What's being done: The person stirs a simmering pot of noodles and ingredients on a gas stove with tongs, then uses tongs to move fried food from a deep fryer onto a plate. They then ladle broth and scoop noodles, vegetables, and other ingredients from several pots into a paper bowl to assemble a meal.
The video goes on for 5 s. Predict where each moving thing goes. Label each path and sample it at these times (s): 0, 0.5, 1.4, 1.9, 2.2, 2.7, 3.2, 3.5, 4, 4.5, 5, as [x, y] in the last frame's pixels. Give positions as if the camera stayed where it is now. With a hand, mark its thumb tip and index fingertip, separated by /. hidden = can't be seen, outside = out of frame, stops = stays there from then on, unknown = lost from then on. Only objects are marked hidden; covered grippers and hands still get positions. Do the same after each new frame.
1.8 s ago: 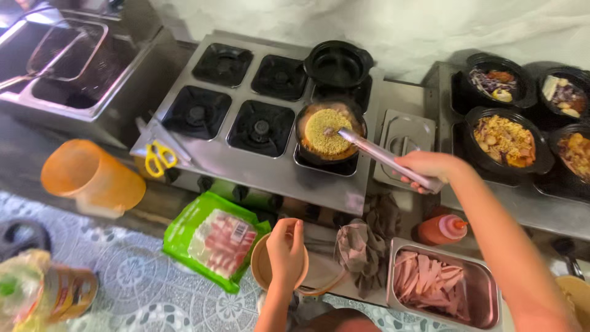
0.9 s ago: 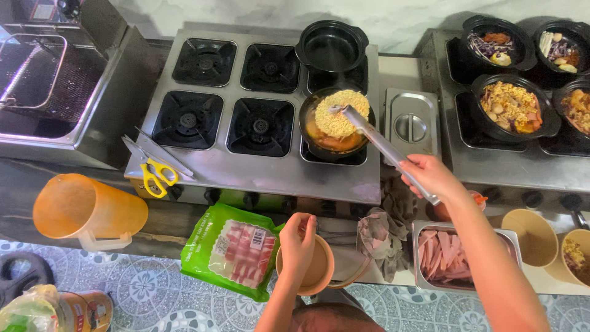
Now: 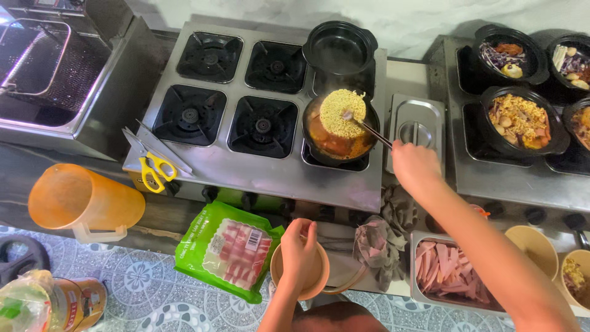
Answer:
metal tongs: [380, 137] [387, 143] [359, 146] [363, 147] [356, 139] [354, 135] [403, 125] [420, 127] [376, 111] [372, 119] [383, 126]
instant noodle block: [343, 113] [346, 119] [352, 116] [356, 117] [352, 113] [348, 110] [347, 112] [346, 113] [345, 114] [349, 123] [349, 125]
left hand: [314, 223]/[312, 225] [322, 229]/[320, 230] [325, 228]/[320, 231] [327, 220]/[318, 221] [327, 216]/[319, 220] [327, 215]/[316, 218] [327, 214]/[317, 212] [328, 212]/[318, 211] [333, 205]/[324, 202] [335, 209]/[327, 205] [333, 216]/[325, 210]
right hand: [394, 154]/[403, 154] [404, 163]/[421, 164] [370, 167]/[384, 162] [390, 169]/[391, 164] [379, 158]/[380, 146] [368, 150]/[377, 149] [419, 135]/[428, 140] [435, 133]/[440, 146] [392, 123]/[403, 120] [388, 133]/[398, 129] [396, 138]/[408, 139]

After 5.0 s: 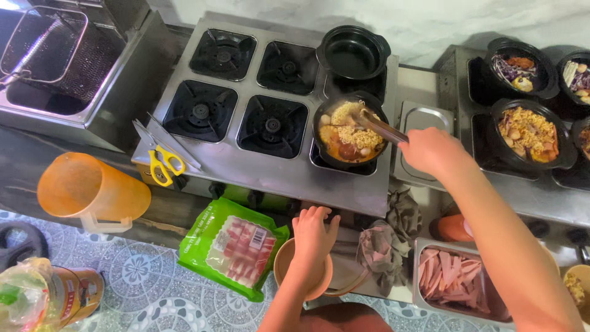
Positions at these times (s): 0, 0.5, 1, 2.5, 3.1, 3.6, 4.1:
metal tongs: [389, 133] [361, 135] [388, 139] [375, 154] [368, 128] [371, 123] [358, 130]
left hand: [336, 218]/[329, 212] [335, 219]/[327, 213] [338, 220]/[332, 214] [330, 210]/[315, 192] [331, 209]/[313, 189] [338, 213]/[322, 195] [339, 216]/[325, 198]
right hand: [401, 145]/[414, 146] [374, 152]/[386, 152] [396, 147]/[414, 165] [387, 168]/[398, 171] [380, 144]/[391, 143] [383, 136]/[394, 140] [371, 144]/[382, 148]

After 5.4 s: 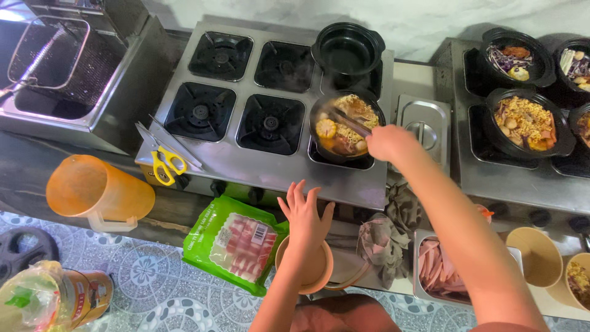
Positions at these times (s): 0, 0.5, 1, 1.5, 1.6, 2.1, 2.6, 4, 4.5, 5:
metal tongs: [355, 125] [363, 117] [378, 146] [392, 145] [396, 149] [386, 148] [371, 129] [373, 123] [384, 136] [356, 122]
left hand: [332, 206]/[317, 189] [333, 209]/[319, 191] [331, 208]/[314, 189] [339, 211]/[324, 192] [340, 211]/[326, 192] [349, 212]/[336, 195] [335, 209]/[320, 194] [332, 211]/[320, 216] [324, 201]/[311, 203] [333, 205]/[320, 211]
right hand: [368, 136]/[378, 138] [375, 128]/[385, 131] [398, 157]/[408, 157] [413, 164]/[423, 166] [412, 164]/[423, 165] [403, 163]/[413, 163] [381, 140]/[389, 142] [385, 136]/[394, 140] [395, 146]/[402, 149] [370, 133]/[378, 135]

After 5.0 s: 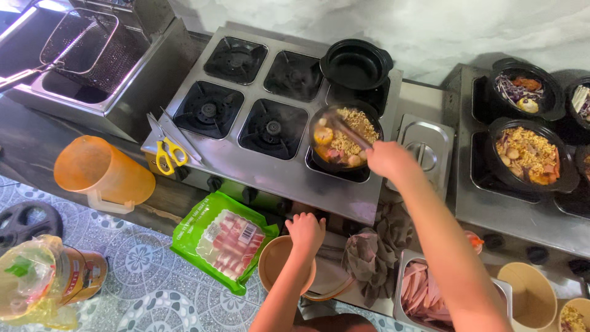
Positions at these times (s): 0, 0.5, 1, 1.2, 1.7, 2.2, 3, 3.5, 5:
metal tongs: [356, 137] [367, 127] [384, 135] [379, 142] [368, 155] [389, 151] [409, 163] [390, 162] [382, 152]
left hand: [324, 216]/[312, 221] [326, 216]/[310, 220] [326, 216]/[310, 220] [326, 216]/[311, 220] [325, 216]/[309, 220] [324, 220]/[312, 214] [326, 221]/[319, 214] [326, 220]/[319, 212] [334, 216]/[326, 210]
right hand: [368, 150]/[376, 153] [380, 140]/[387, 143] [395, 147]/[404, 152] [392, 151]/[400, 157] [382, 167]/[392, 168] [406, 166]/[416, 171] [418, 186]/[423, 199] [403, 181]/[414, 186] [395, 165]/[404, 160]

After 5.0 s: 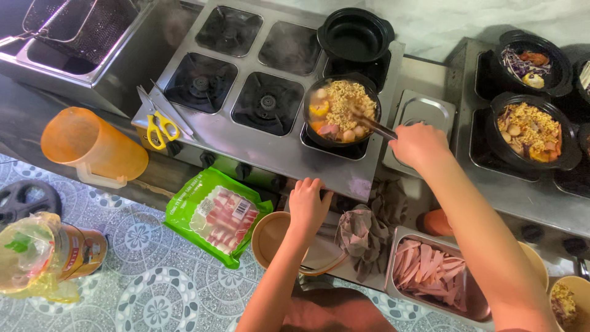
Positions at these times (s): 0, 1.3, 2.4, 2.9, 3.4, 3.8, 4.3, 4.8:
metal tongs: [380, 129] [406, 90] hidden hidden hidden hidden hidden hidden
left hand: [330, 194]/[321, 188] [337, 195]/[331, 186] [159, 273]/[163, 270] outside outside outside outside outside
right hand: [392, 142]/[402, 138] [422, 113]/[452, 105] [225, 228]/[225, 221] outside outside outside outside outside

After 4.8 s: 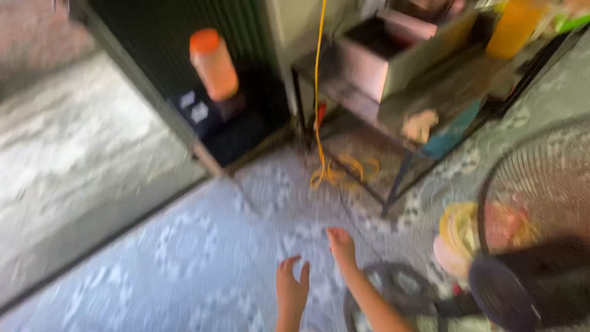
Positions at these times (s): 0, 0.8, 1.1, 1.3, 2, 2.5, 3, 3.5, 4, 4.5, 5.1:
black microwave door: [256, 148] [246, 144] [248, 159] [255, 192] [236, 203] [238, 204] [234, 199] [234, 199] [234, 199] [248, 147] [241, 144]
metal bowl of breaded chicken: hidden hidden hidden hidden [243, 136] [247, 141] [250, 135] [294, 152] [403, 131] [429, 93] [428, 95]
left hand: [306, 260]/[298, 253] [277, 146]/[276, 149] [287, 160]/[285, 159] [305, 189]/[293, 183] [276, 184]/[271, 186] [280, 189]/[281, 191] [247, 149]/[245, 154] [296, 179]/[293, 181] [270, 194]/[264, 197] [293, 132]/[291, 131] [290, 106]/[282, 115]
right hand: [322, 216]/[320, 217] [271, 111]/[274, 108] [284, 135]/[288, 134] [307, 172]/[305, 175] [236, 135]/[234, 133] [258, 145]/[257, 145] [263, 138]/[264, 140] [318, 162]/[317, 163] [415, 153]/[415, 154] [429, 107]/[428, 114] [357, 155]/[354, 155]

